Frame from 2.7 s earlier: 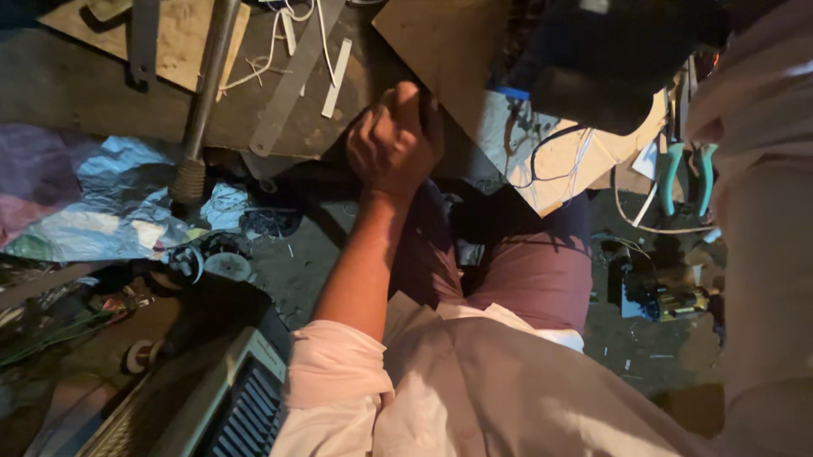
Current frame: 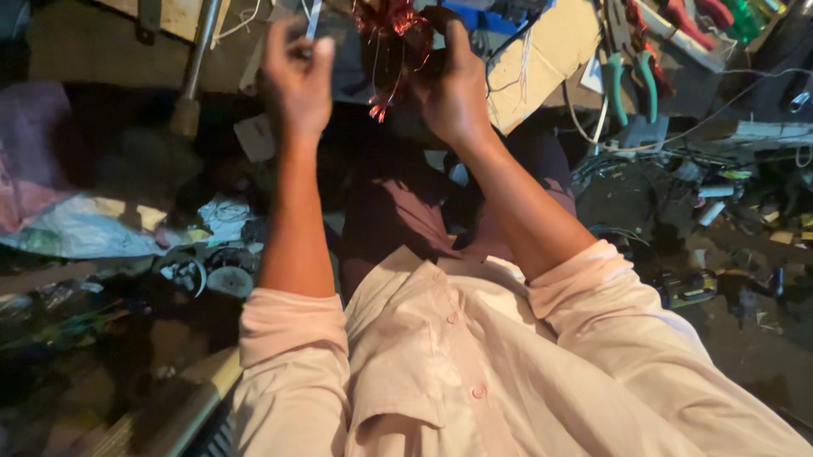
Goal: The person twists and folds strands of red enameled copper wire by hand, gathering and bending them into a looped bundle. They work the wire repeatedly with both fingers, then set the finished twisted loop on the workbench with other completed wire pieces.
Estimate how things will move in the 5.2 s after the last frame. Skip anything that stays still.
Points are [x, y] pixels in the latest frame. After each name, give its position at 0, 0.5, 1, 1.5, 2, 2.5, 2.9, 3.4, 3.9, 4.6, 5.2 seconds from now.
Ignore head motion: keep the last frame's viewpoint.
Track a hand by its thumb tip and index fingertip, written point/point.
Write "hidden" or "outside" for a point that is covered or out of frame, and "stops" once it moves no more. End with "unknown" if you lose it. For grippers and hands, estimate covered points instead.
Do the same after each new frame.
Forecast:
large bundle of red copper wire strands: [394, 32] [417, 64] [433, 52] [452, 49] [510, 47] [556, 61] [455, 130] [432, 155] [394, 139] [414, 130] [456, 170]
small looped red copper wire bundle: hidden hidden outside [315, 15] stops
right hand: [381, 31]/outside [406, 51]/outside [417, 32]/outside [465, 45]/[488, 8] [510, 33]/[556, 31] [557, 57]/[596, 42] [475, 129]/[504, 92] [441, 201]/[424, 163] [441, 215]/[429, 186] [445, 194]/[432, 165] [472, 164]/[485, 153]

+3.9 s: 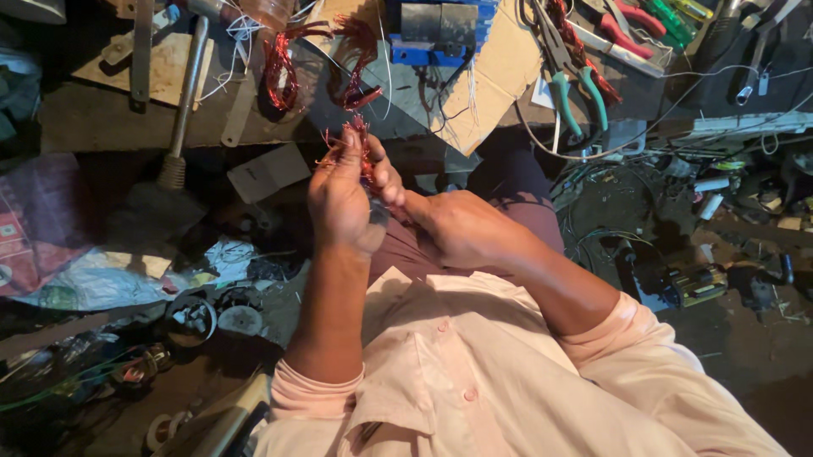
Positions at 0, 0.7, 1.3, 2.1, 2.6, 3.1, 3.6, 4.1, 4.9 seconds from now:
large bundle of red copper wire strands: [366, 171] [385, 161] [425, 193] [422, 191] [422, 193] [408, 195] [405, 199] [396, 203] [398, 207]
left hand: [340, 128]/[375, 144] [409, 175]/[420, 163] [435, 206]/[424, 183] [433, 205]/[422, 185] [430, 204]/[420, 196] [423, 208]/[415, 199] [426, 213]/[419, 202] [419, 209]/[415, 204] [420, 212]/[410, 203]
right hand: [421, 236]/[406, 210] [422, 216]/[406, 191] [437, 187]/[448, 175] [431, 202]/[439, 187] [441, 195]/[442, 195] [438, 193]/[439, 172] [432, 200]/[444, 200] stops

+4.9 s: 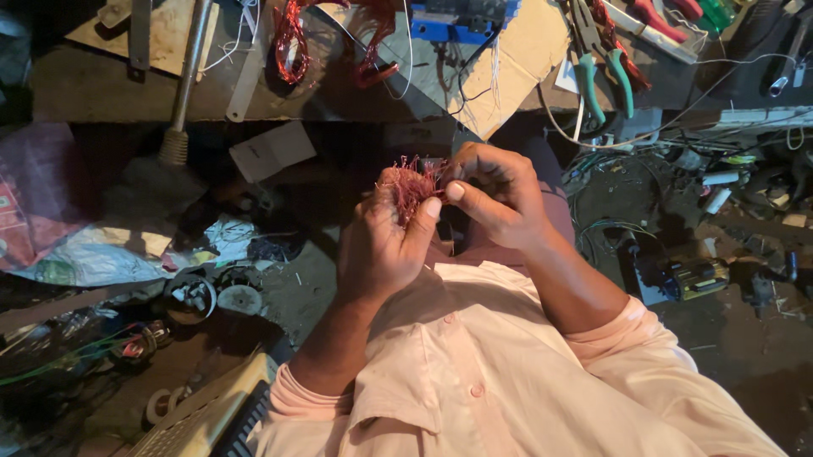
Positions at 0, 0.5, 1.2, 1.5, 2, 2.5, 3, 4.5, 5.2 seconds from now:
large bundle of red copper wire strands: [412, 192] [417, 198] [403, 196] [392, 193] [396, 191] [423, 197] [425, 201] [360, 177] [347, 179]
left hand: [435, 198]/[425, 188] [441, 201]/[430, 195] [427, 204]/[430, 197] [422, 202]/[421, 194] [423, 205]/[421, 194] [443, 220]/[439, 204] [452, 216]/[447, 204] [326, 131]/[364, 137] [350, 171]/[334, 149]
right hand: [450, 189]/[455, 187] [451, 193]/[460, 192] [460, 192]/[463, 178] [475, 173]/[471, 163] [457, 202]/[455, 189] [456, 216]/[461, 202] [464, 204]/[469, 178] [422, 246]/[415, 225] [429, 219]/[434, 196]

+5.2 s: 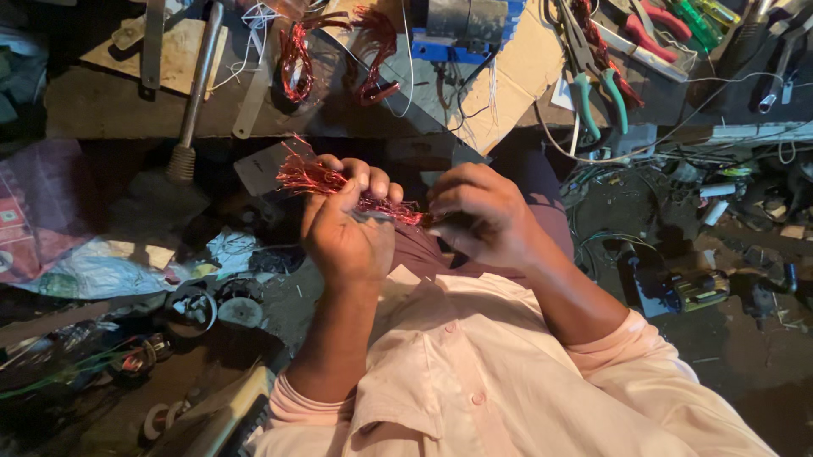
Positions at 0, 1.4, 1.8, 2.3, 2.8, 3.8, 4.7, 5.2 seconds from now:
large bundle of red copper wire strands: [349, 193] [366, 193] [373, 194] [388, 199] [390, 199] [384, 200] stops
left hand: [352, 185]/[338, 164] [381, 195]/[365, 171] [381, 186]/[385, 178] [378, 177]/[393, 181] [382, 178]/[398, 181] [394, 187]/[402, 186] [426, 209]/[397, 177] [428, 197]/[426, 189]
right hand: [430, 232]/[435, 209] [441, 220]/[443, 194] [428, 238]/[433, 201] [443, 211]/[455, 204] [452, 207]/[459, 193] [433, 212]/[442, 211] [445, 203]/[450, 197] [448, 206]/[449, 200]

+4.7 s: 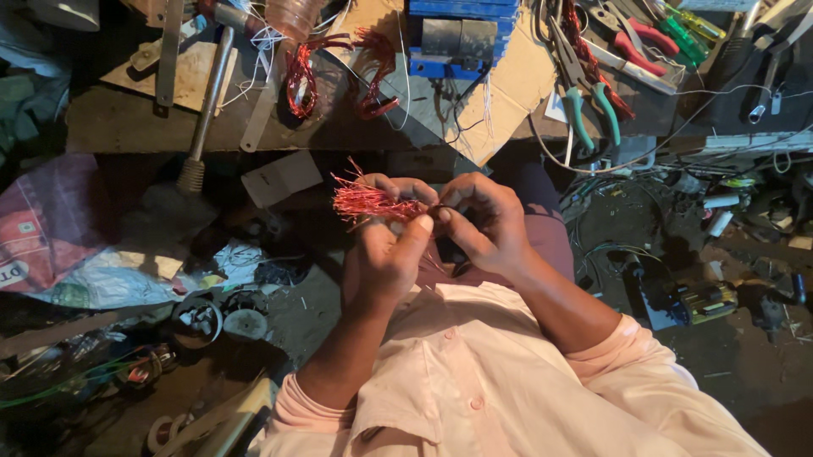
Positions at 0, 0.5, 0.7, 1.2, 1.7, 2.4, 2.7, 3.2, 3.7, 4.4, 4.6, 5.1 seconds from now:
large bundle of red copper wire strands: [381, 206] [384, 205] [379, 203] [385, 203] [388, 200] [379, 196] [383, 196] [391, 196] [406, 196] [417, 191] [425, 193] [423, 189]
left hand: [425, 218]/[396, 188] [426, 207]/[425, 199] [419, 196]/[418, 190] [427, 200]/[420, 192] [432, 207]/[424, 194] [408, 198]/[409, 190] [416, 203]/[415, 191] [426, 208]/[427, 199] [437, 207]/[442, 206] [440, 225]/[437, 200] [443, 220]/[437, 192] [442, 208]/[440, 191]
right hand: [443, 212]/[448, 207] [446, 215]/[447, 210] [451, 217]/[438, 204] [450, 213]/[453, 193] [450, 212]/[456, 185] [462, 215]/[462, 190] [463, 216]/[459, 206] [449, 224]/[454, 205] [459, 208]/[466, 205] [468, 213]/[463, 191] [450, 222]/[453, 204] [461, 207]/[466, 202]

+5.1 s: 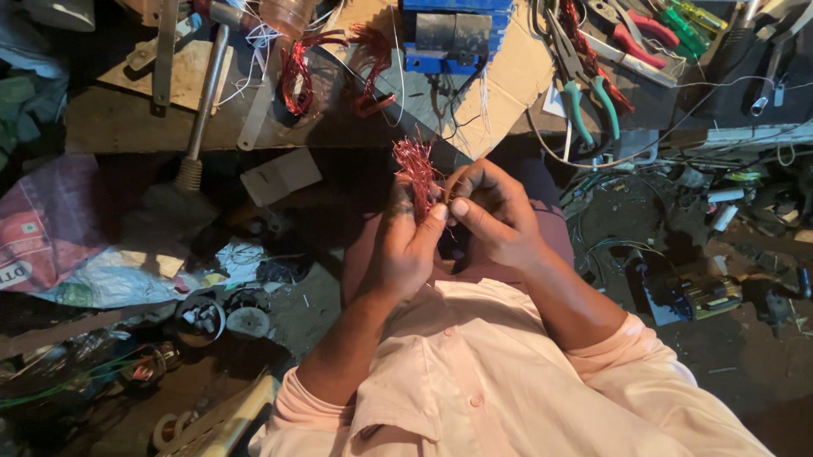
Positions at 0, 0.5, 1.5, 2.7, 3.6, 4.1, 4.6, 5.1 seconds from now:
large bundle of red copper wire strands: [420, 185] [435, 190] [452, 196] [423, 193] [399, 191] [404, 195] [411, 199] [412, 195]
left hand: [439, 205]/[437, 188] [447, 218]/[444, 191] [449, 227]/[453, 197] [438, 223]/[442, 204] [418, 219]/[418, 207] [424, 224]/[427, 210] [426, 229]/[433, 210] [439, 215]/[443, 205]
right hand: [458, 204]/[463, 198] [461, 207]/[463, 200] [486, 209]/[472, 208] [474, 226]/[457, 206] [490, 198]/[479, 196] [518, 176]/[502, 164] [461, 222]/[455, 214] [468, 221]/[464, 209]

